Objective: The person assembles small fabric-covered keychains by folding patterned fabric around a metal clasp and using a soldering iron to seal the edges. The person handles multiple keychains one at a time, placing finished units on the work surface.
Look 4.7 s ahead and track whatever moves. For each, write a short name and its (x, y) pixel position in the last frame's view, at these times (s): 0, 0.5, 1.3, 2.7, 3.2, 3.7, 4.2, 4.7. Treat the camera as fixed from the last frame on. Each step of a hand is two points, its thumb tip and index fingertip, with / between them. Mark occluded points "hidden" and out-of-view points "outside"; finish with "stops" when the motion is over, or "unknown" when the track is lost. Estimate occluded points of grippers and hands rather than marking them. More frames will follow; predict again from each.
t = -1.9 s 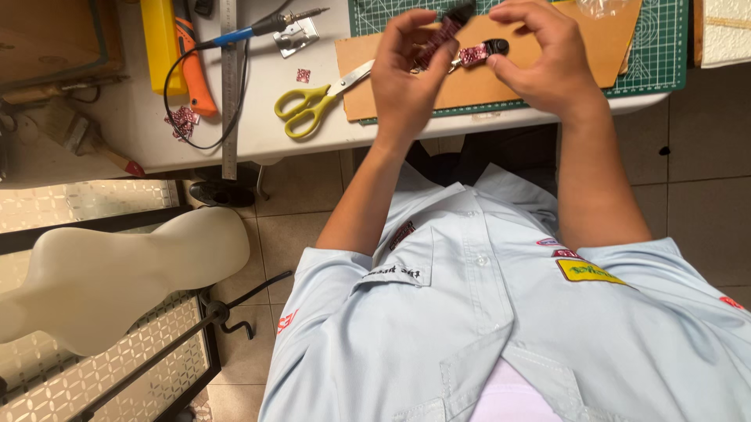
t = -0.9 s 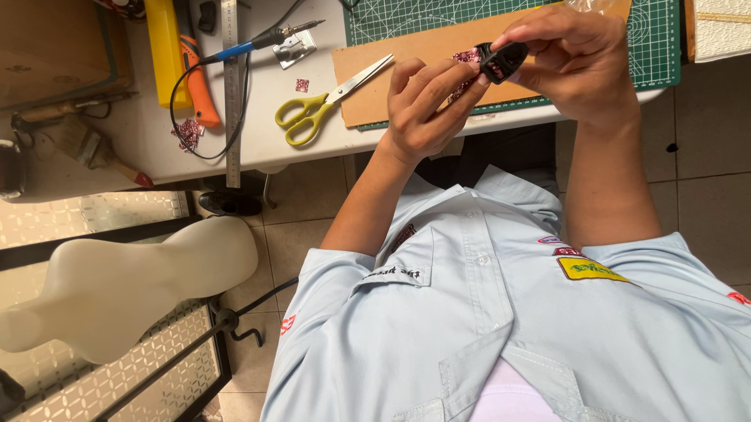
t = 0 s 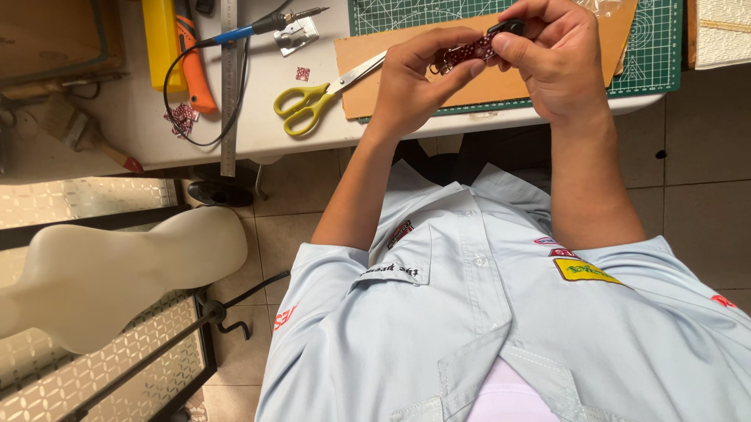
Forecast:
patterned fabric keychain with black buckle: (475, 49) (478, 29) (485, 36) (484, 48) (482, 35) (468, 32) (482, 48) (469, 68)
left hand: (478, 67)/(477, 36) (459, 46)/(463, 27) (470, 53)/(472, 36) (478, 67)/(474, 43) (457, 52)/(453, 33) (448, 36)/(446, 22) (475, 69)/(463, 53) (458, 61)/(463, 47)
right hand: (504, 38)/(507, 18) (512, 32)/(510, 8) (508, 15)/(501, 23) (499, 51)/(503, 36) (497, 38)/(507, 20) (493, 30)/(497, 28) (488, 36)/(504, 21) (477, 59)/(488, 39)

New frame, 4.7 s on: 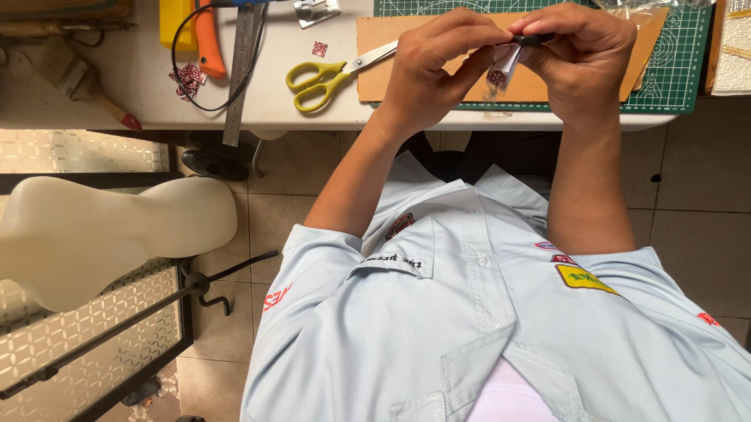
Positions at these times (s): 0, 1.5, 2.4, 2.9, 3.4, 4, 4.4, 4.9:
patterned fabric keychain with black buckle: (507, 56) (499, 38) (518, 30) (505, 36) (497, 45) (516, 34) (551, 36) (555, 38)
blue and black soldering iron: (249, 1) hidden (445, 23) (444, 3) (434, 6) (437, 6) (474, 45) (486, 45)
right hand: (515, 49)/(530, 29) (506, 19)/(503, 17) (525, 10)/(517, 6) (503, 34)/(520, 19) (496, 52)/(507, 30) (517, 27)/(516, 24) (548, 19)/(551, 18) (556, 19)/(560, 13)

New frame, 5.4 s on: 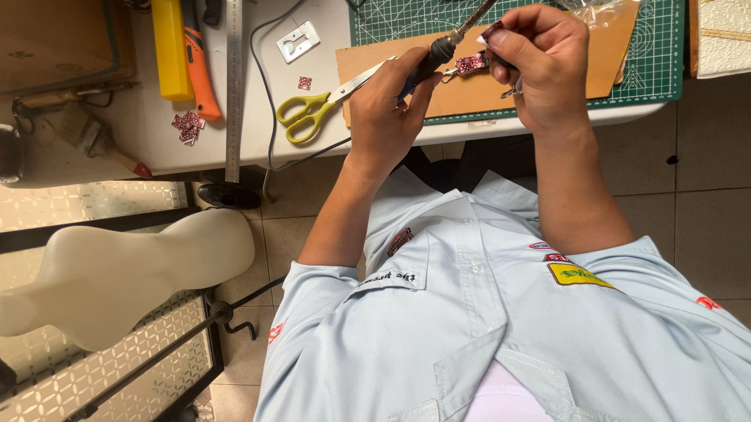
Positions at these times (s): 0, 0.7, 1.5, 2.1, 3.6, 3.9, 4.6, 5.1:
patterned fabric keychain with black buckle: (498, 52) (507, 55) (512, 53) (507, 57) (489, 56) (462, 61) (437, 69) outside
blue and black soldering iron: (433, 59) (437, 70) (438, 68) (438, 67) hidden (262, 44) stops
right hand: (498, 32)/(497, 31) (509, 30)/(506, 30) (511, 26)/(510, 26) (506, 33)/(503, 32) (490, 32)/(494, 33) (466, 41)/(468, 33) (439, 75)/(441, 45) outside

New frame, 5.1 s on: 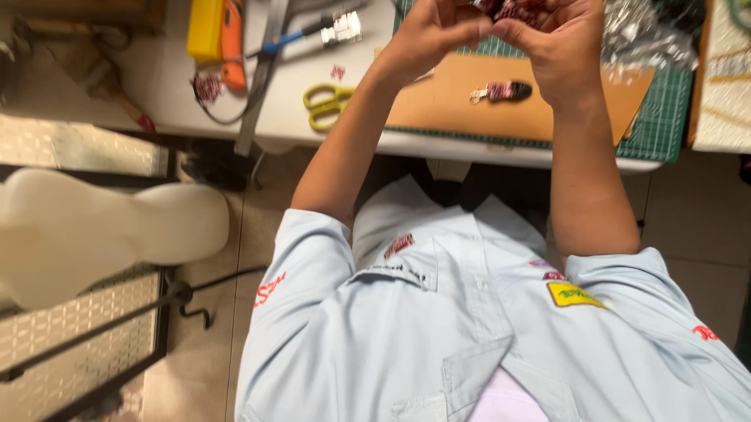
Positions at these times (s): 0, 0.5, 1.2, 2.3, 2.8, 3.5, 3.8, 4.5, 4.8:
patterned fabric keychain with black buckle: (507, 11) outside outside outside outside outside outside outside outside
left hand: (486, 23)/(494, 5) outside outside outside outside outside outside outside outside
right hand: (497, 23)/(508, 9) outside outside outside outside outside outside outside outside

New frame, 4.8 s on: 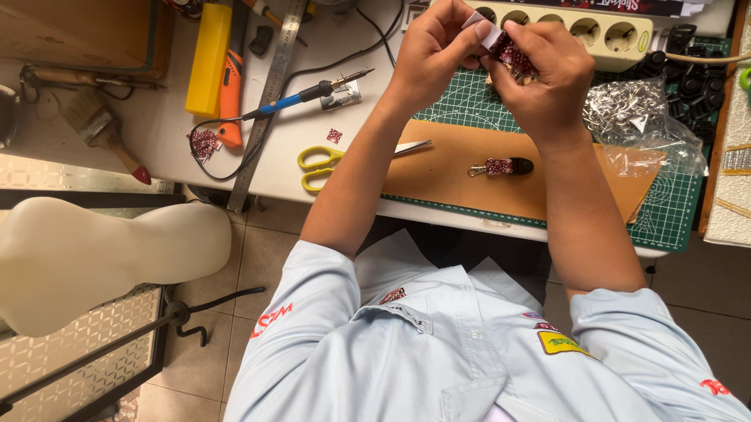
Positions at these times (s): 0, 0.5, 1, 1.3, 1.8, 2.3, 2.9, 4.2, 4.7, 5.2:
patterned fabric keychain with black buckle: (505, 49) (502, 51) (502, 65) (488, 71) (473, 56) (473, 56) (472, 60) (467, 66) (468, 66) (473, 60)
blue and black soldering iron: (305, 95) (305, 95) (248, 95) (290, 66) (397, 68) (412, 77) (414, 83) stops
left hand: (480, 27)/(480, 29) (472, 23)/(480, 25) (324, 77)/(319, 78) (293, 74)/(283, 63) (394, 78)/(389, 59) (412, 93)/(404, 70) (415, 98)/(406, 74) (419, 99)/(408, 76) stops
right hand: (491, 66)/(505, 35) (482, 64)/(499, 38) (500, 41)/(501, 57) (488, 33)/(479, 52) (474, 39)/(466, 42) (475, 40)/(467, 43) (471, 46)/(465, 45) (464, 54)/(456, 51) (463, 54)/(456, 53) (474, 47)/(467, 44)

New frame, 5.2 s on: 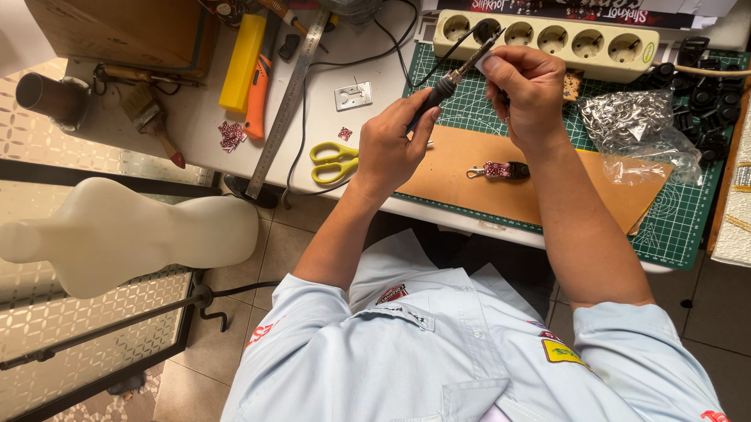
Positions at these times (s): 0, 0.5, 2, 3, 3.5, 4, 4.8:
patterned fabric keychain with black buckle: (492, 75) (492, 76) (490, 77) (495, 78) (492, 78) (499, 52) (508, 58)
blue and black soldering iron: (435, 95) (436, 97) (434, 96) (289, 72) (333, 91) stops
left hand: (437, 110)/(431, 89) (436, 112)/(429, 90) (438, 111)/(431, 89) (316, 74)/(307, 67) (355, 85)/(343, 59) (479, 35)/(485, 37) (488, 52)/(494, 31)
right hand: (492, 62)/(486, 60) (491, 64)/(485, 62) (490, 65)/(484, 62) (498, 47)/(487, 66) (494, 61)/(489, 66) (500, 58)/(507, 43) (505, 64)/(516, 44)

